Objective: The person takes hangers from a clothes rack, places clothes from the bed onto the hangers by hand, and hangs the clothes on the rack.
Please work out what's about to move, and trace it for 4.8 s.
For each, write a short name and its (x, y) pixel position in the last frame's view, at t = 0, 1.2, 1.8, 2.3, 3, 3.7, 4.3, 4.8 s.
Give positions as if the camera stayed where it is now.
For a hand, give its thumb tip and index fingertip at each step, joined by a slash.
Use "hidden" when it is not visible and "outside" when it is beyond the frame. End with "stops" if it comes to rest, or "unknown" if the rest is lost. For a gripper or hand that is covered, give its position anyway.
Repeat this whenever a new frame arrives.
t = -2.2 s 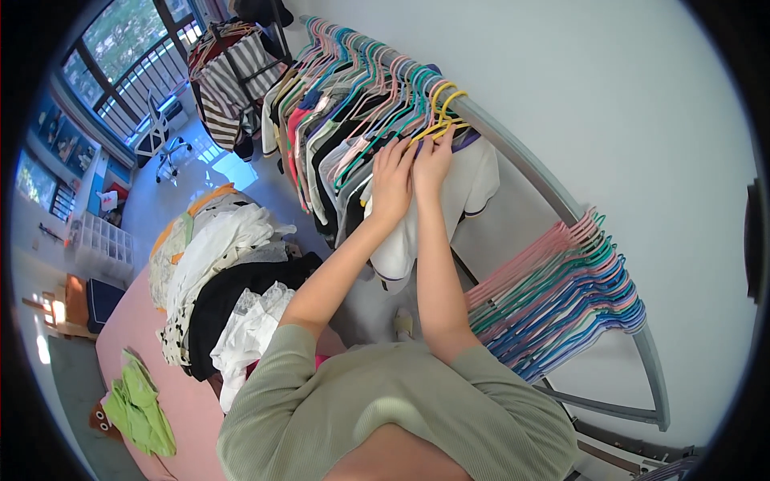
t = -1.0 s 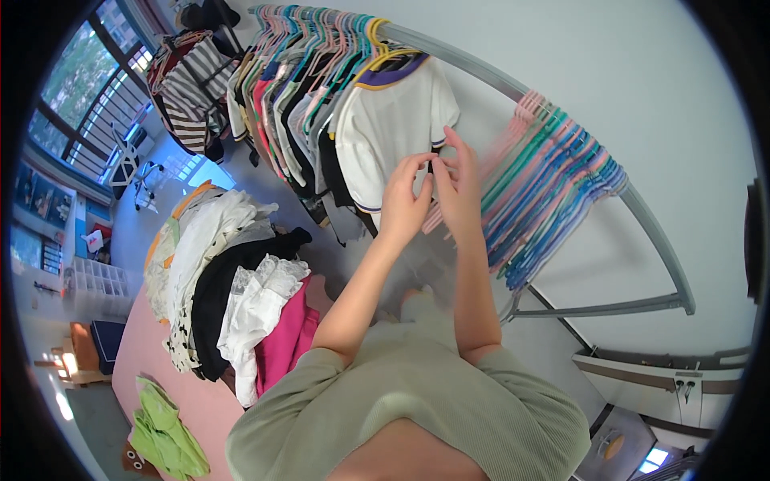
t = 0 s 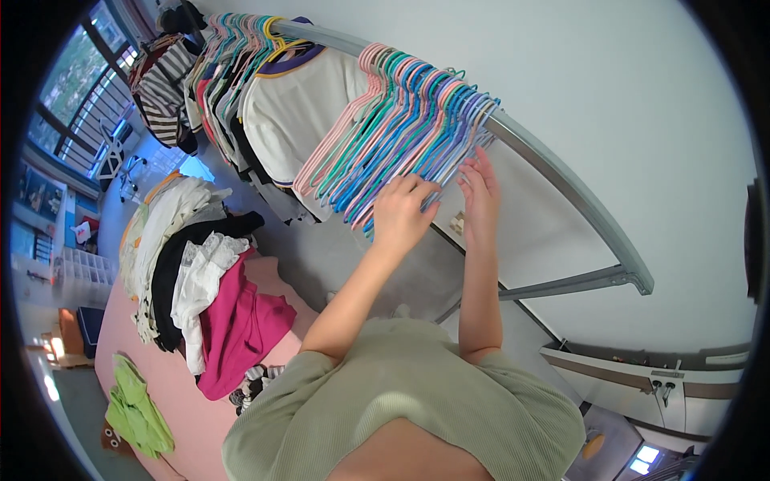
light blue hanger: (452, 166) (307, 268) (197, 312) (205, 335) (196, 307) (202, 314) (171, 296) (214, 255)
white lace blouse: (202, 283) (202, 283) (202, 283) (202, 283) (211, 314) (232, 318) (190, 295) (207, 246)
left hand: (435, 205)/(435, 191) (263, 270)/(262, 248) (188, 302)/(182, 297) (198, 339)/(196, 335) (192, 358)/(188, 354) (212, 367)/(210, 364) (160, 382)/(146, 371) (127, 338)/(133, 333)
right hand: (467, 168)/(477, 149) (287, 285)/(272, 255) (197, 301)/(192, 302) (187, 317)/(190, 316) (180, 305)/(179, 309) (193, 311)/(190, 304) (149, 276)/(150, 271) (186, 212)/(183, 206)

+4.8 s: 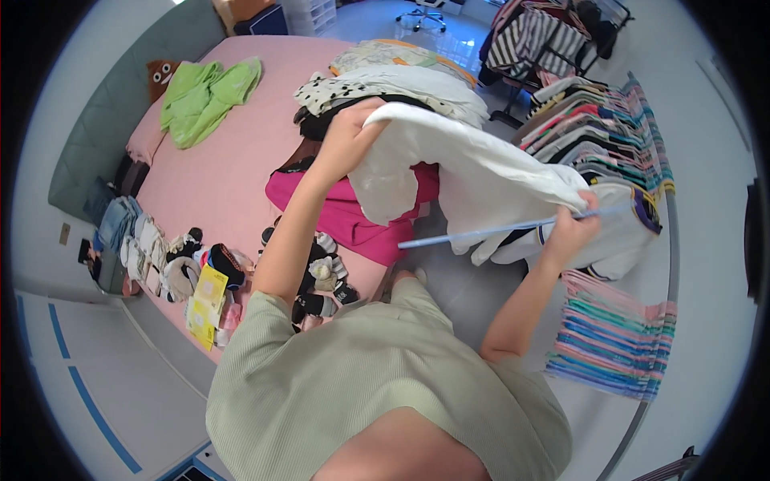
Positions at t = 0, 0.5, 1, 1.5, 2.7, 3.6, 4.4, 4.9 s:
light blue hanger: (517, 226) (487, 256) (474, 345) (493, 412) (498, 369) (489, 345) (552, 332) (511, 323)
white lace blouse: (463, 168) (442, 225) (467, 267) (480, 309) (462, 305) (456, 306) (447, 279) (453, 285)
left hand: (389, 119)/(392, 125) (547, 213)/(513, 219) (541, 250)/(542, 238) (468, 289)/(475, 274) (426, 242)/(434, 245) (424, 239)/(436, 240) (499, 287)/(492, 275) (479, 259)/(479, 251)
right hand: (562, 196)/(571, 195) (490, 228)/(519, 194) (498, 310)/(493, 303) (546, 375)/(534, 351) (569, 375)/(562, 355) (552, 360)/(545, 342) (569, 367)/(549, 373) (541, 341)/(523, 350)

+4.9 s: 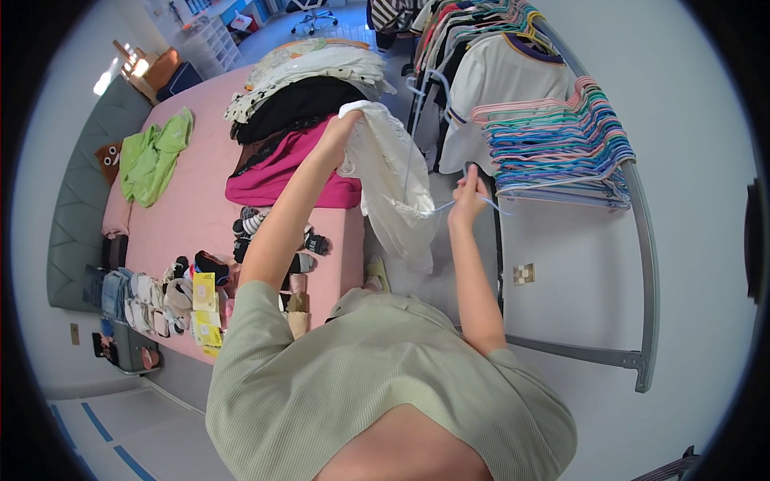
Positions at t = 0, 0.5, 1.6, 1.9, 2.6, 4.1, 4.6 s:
light blue hanger: (436, 162) (438, 139) (516, 129) (502, 134) (422, 159) (368, 108) (386, 93)
white lace blouse: (391, 180) (387, 176) (385, 169) (380, 171) (380, 173) (365, 154) (373, 126)
left hand: (363, 113)/(370, 116) (374, 105)/(380, 109) (376, 112)/(382, 114) (371, 95)/(378, 98) (336, 98)/(339, 100) (317, 112)/(310, 116) (354, 87)/(353, 84)
right hand: (475, 166)/(466, 184) (497, 151)/(485, 164) (545, 167)/(526, 180) (533, 173)/(507, 189) (443, 152)/(443, 174) (433, 137)/(434, 145) (431, 128)/(427, 134)

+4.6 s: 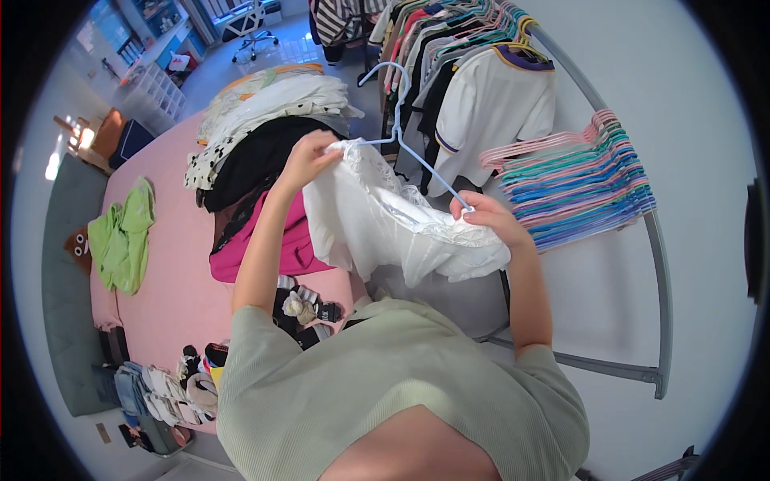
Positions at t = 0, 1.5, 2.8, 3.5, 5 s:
light blue hanger: (397, 174) (506, 62) (516, 59) stops
white lace blouse: (391, 222) (472, 126) (497, 114) (477, 118) (477, 118)
left hand: (341, 155)/(339, 148) (442, 94)/(447, 84) (458, 97)/(462, 82) (517, 185)/(527, 177) (550, 252)/(551, 247)
right hand: (463, 219)/(457, 223) (470, 69)/(476, 61) (467, 82)/(492, 74) (554, 178)/(573, 166) (585, 260)/(585, 243)

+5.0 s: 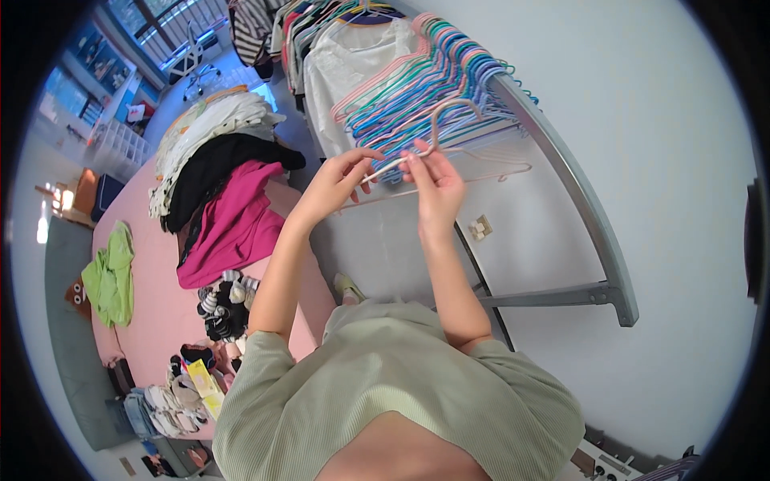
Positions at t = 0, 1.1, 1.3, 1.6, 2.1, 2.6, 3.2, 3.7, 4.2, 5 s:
pale pink hanger: (433, 171) (231, 208) (228, 211) (222, 220) (215, 214) (218, 225) (213, 238) (179, 220) (167, 191) (208, 197)
black printed top: (199, 222) (199, 222) (199, 222) (199, 222) (199, 222) (199, 222) (198, 244) (173, 233) (155, 201) (184, 162)
left hand: (372, 163)/(384, 161) (229, 194)/(229, 190) (227, 200)/(227, 195) (216, 213)/(218, 212) (196, 250)/(199, 249) (193, 267)/(190, 263) (192, 274)/(189, 271) (163, 263)/(160, 263) (122, 225)/(118, 224) (146, 135)/(144, 130)
right hand: (413, 156)/(414, 142) (241, 189)/(243, 192) (232, 190)/(236, 191) (223, 192)/(224, 195) (208, 197)/(206, 199) (205, 226)/(200, 224) (202, 237)/(201, 232) (178, 205)/(176, 202) (166, 161)/(168, 156) (186, 163)/(192, 149)

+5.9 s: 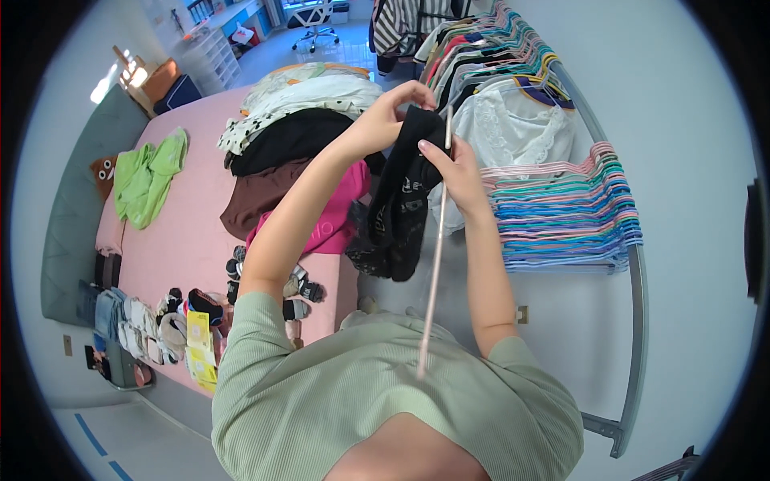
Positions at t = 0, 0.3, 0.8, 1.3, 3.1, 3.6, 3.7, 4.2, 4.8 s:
pale pink hanger: (438, 240) (400, 247) (400, 233) (405, 167) (414, 118) (406, 131) (409, 124) (367, 161) (362, 161)
black printed top: (397, 198) (420, 232) (385, 201) (362, 187) (352, 206) (350, 204) (348, 205) (345, 210) (344, 213)
left hand: (429, 127)/(433, 113) (393, 192)/(398, 169) (323, 149)/(332, 137) (356, 121)/(357, 121) (367, 149)/(354, 163) (330, 147)/(330, 149) (327, 149)/(328, 151) (322, 143)/(329, 150) (299, 145)/(296, 149)
right hand: (419, 145)/(416, 139) (425, 144)/(424, 142) (450, 146)/(447, 148) (466, 142)/(460, 166) (474, 127)/(461, 147) (445, 125)/(444, 141) (449, 119)/(448, 137) (407, 138)/(407, 151) (418, 140)/(418, 153)

